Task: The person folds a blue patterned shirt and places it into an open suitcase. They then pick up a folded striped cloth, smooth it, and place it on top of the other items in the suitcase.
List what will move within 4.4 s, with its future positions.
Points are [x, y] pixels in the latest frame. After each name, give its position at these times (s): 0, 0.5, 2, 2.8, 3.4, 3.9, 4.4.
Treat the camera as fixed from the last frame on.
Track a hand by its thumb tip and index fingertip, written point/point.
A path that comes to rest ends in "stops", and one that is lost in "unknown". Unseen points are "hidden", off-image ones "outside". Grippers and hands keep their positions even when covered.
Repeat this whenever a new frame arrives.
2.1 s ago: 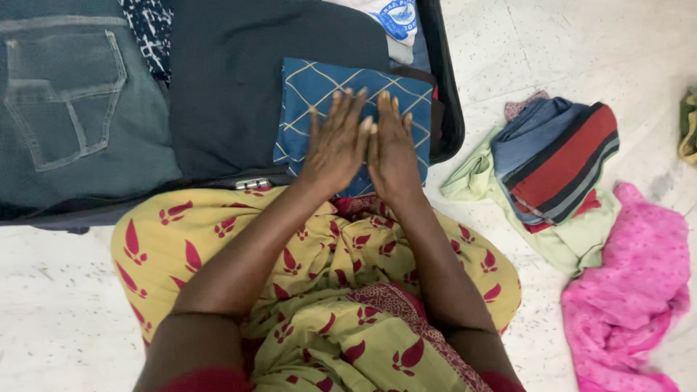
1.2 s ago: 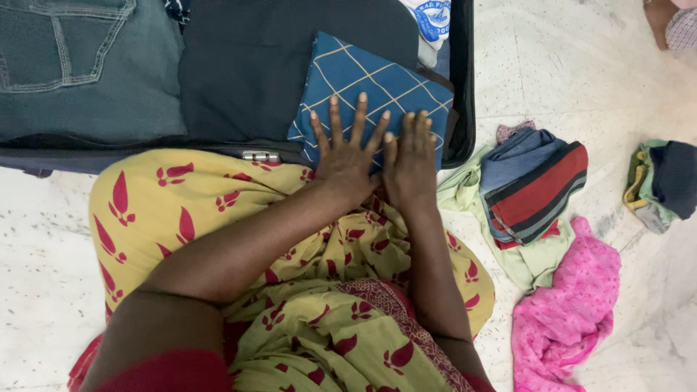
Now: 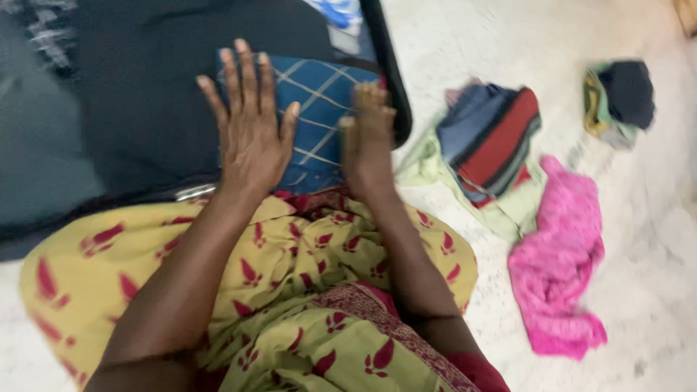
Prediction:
blue patterned shirt: [303, 122] [303, 122] [296, 124] [320, 82] [313, 116] [304, 118] [304, 118]
left hand: [303, 106]/[268, 60] [314, 117]/[286, 71] [269, 101]/[246, 79] [250, 103]/[273, 87] [330, 136]/[317, 93] [276, 87]/[255, 50] [308, 123]/[299, 86]
right hand: [346, 126]/[362, 90] [345, 115]/[358, 91] [350, 108]/[362, 94] [404, 139]/[393, 121] [313, 128]/[327, 91] [355, 112]/[368, 83] [328, 120]/[344, 93]

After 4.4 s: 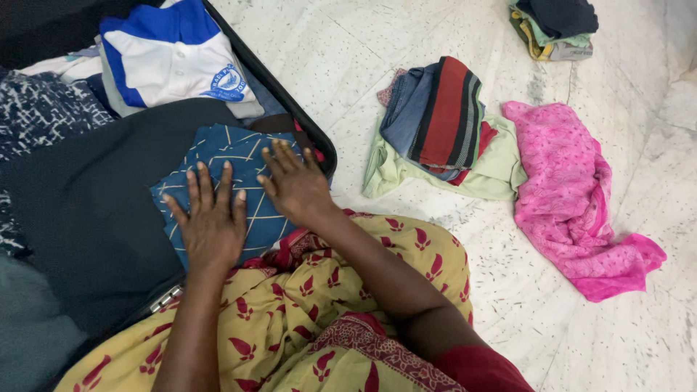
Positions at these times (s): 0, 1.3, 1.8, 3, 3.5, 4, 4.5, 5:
blue patterned shirt: [234, 194] [234, 194] [234, 194] [234, 194] [234, 194] [245, 187] [242, 185] [252, 171]
left hand: [242, 193]/[225, 165] [228, 196]/[205, 162] [230, 190]/[208, 168] [234, 185]/[196, 156] [259, 184]/[244, 155] [234, 215]/[209, 198] [196, 199]/[182, 187] [189, 169]/[178, 158]
right hand: [261, 179]/[267, 149] [270, 184]/[266, 154] [270, 176]/[275, 148] [291, 161]/[291, 130] [275, 158]/[278, 133] [303, 176]/[302, 133] [298, 150]/[297, 141] [289, 137]/[303, 99]

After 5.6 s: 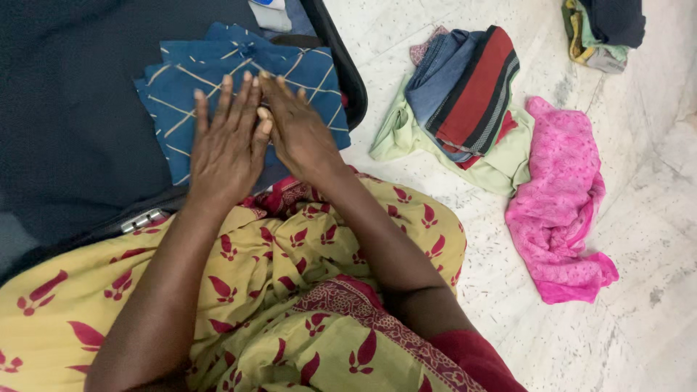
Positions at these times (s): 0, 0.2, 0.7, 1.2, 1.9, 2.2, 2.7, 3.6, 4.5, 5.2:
left hand: [273, 121]/[256, 78] [252, 112]/[232, 71] [222, 104]/[179, 63] [244, 110]/[225, 72] [264, 121]/[244, 81] [239, 107]/[212, 68] [262, 120]/[241, 70] [266, 122]/[236, 73] [274, 130]/[257, 93] [210, 107]/[174, 73]
right hand: [261, 110]/[262, 72] [267, 107]/[283, 66] [294, 107]/[307, 72] [284, 105]/[296, 72] [262, 120]/[262, 80] [285, 104]/[297, 72] [259, 115]/[262, 75] [258, 124]/[258, 82] [254, 125]/[252, 86] [302, 106]/[314, 73]

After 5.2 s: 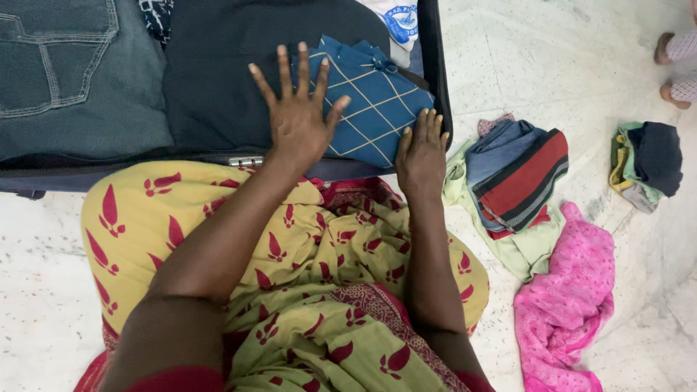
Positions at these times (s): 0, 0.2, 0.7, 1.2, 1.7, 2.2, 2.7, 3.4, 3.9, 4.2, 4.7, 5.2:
blue patterned shirt: [362, 103] [362, 103] [362, 103] [365, 106] [397, 106] [366, 126] [360, 124] stops
left hand: [345, 99]/[323, 61] [389, 137]/[376, 81] [364, 127]/[351, 78] [281, 142]/[314, 112] [324, 89]/[322, 74] [299, 70]/[295, 68] [381, 148]/[377, 111] [385, 143]/[382, 103] [340, 112]/[331, 73] [361, 147]/[351, 128] [340, 139]/[347, 128] [346, 132]/[339, 127]
right hand: [407, 129]/[426, 107] [370, 131]/[379, 99] [383, 137]/[410, 107] [421, 174]/[422, 137] [474, 133]/[475, 118] [434, 109]/[454, 100] [376, 129]/[393, 105] [377, 140]/[385, 110] [426, 135]/[447, 121] [408, 156]/[418, 135] [406, 165]/[406, 146] [411, 155]/[422, 146]

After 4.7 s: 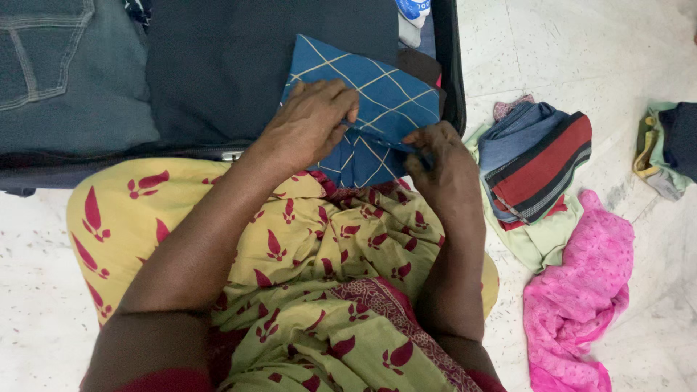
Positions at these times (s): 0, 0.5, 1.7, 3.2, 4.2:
left hand: [342, 131]/[349, 119] [348, 125]/[340, 119] [305, 131]/[316, 126] [362, 117]/[311, 70] [322, 86]/[291, 38]
right hand: [411, 159]/[410, 140] [416, 149]/[427, 140] [408, 174]/[410, 165] [410, 133]/[447, 118] [417, 132]/[449, 121]

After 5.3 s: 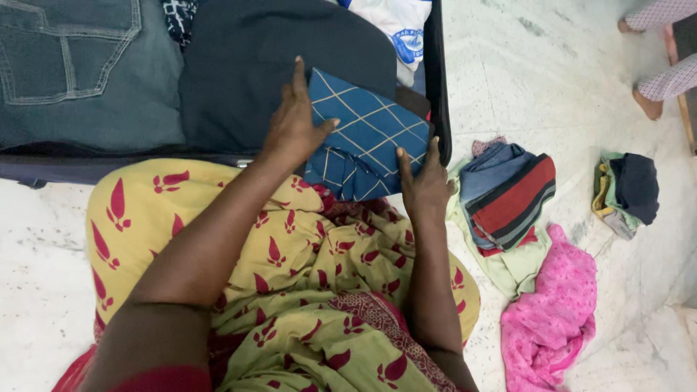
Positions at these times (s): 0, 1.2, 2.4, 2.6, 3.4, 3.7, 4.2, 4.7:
blue patterned shirt: [365, 135] [336, 136] stops
left hand: [334, 127]/[292, 63] [368, 143]/[364, 106] [379, 158]/[353, 109] [368, 144]/[346, 98] [387, 163]/[369, 116] [384, 139]/[366, 91] [402, 154]/[380, 99] [369, 131]/[338, 73]
right hand: [400, 153]/[442, 141] [373, 139]/[385, 117] [356, 147]/[370, 122] [365, 143]/[379, 119] [371, 150]/[385, 124] [404, 143]/[419, 124] [411, 144]/[428, 122] [421, 139]/[440, 128]

